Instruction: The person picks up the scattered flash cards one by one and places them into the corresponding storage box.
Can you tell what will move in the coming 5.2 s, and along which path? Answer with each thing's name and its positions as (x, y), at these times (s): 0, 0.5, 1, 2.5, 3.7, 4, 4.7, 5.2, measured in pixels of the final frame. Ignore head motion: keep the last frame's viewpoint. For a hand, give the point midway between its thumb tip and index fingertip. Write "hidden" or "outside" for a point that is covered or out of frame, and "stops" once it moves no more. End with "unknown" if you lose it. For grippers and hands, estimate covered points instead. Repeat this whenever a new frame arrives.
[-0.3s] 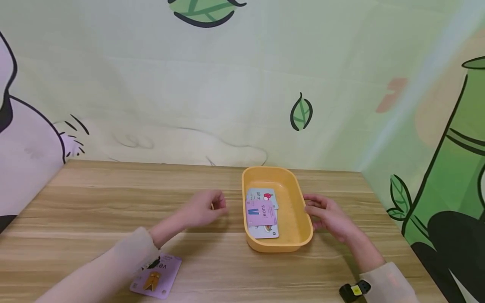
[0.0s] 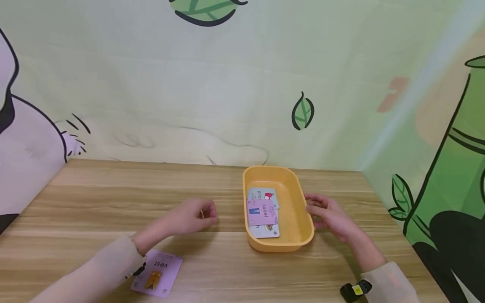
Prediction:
purple vest flash card: (157, 274) (157, 274) (157, 274) (162, 260) (175, 244) (182, 231) (205, 207) (221, 194)
left hand: (214, 216) (206, 229) (187, 249) (171, 250) (174, 224) (179, 216) (196, 198) (209, 189)

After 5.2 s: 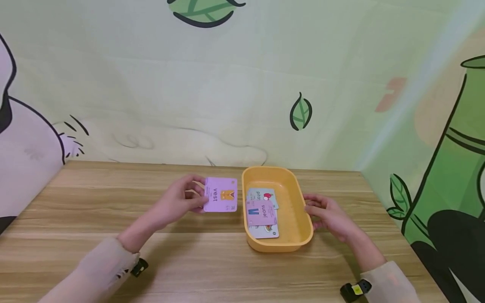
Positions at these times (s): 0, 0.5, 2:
purple vest flash card: (221, 194) (233, 192) (253, 192)
left hand: (208, 189) (220, 186) (244, 181)

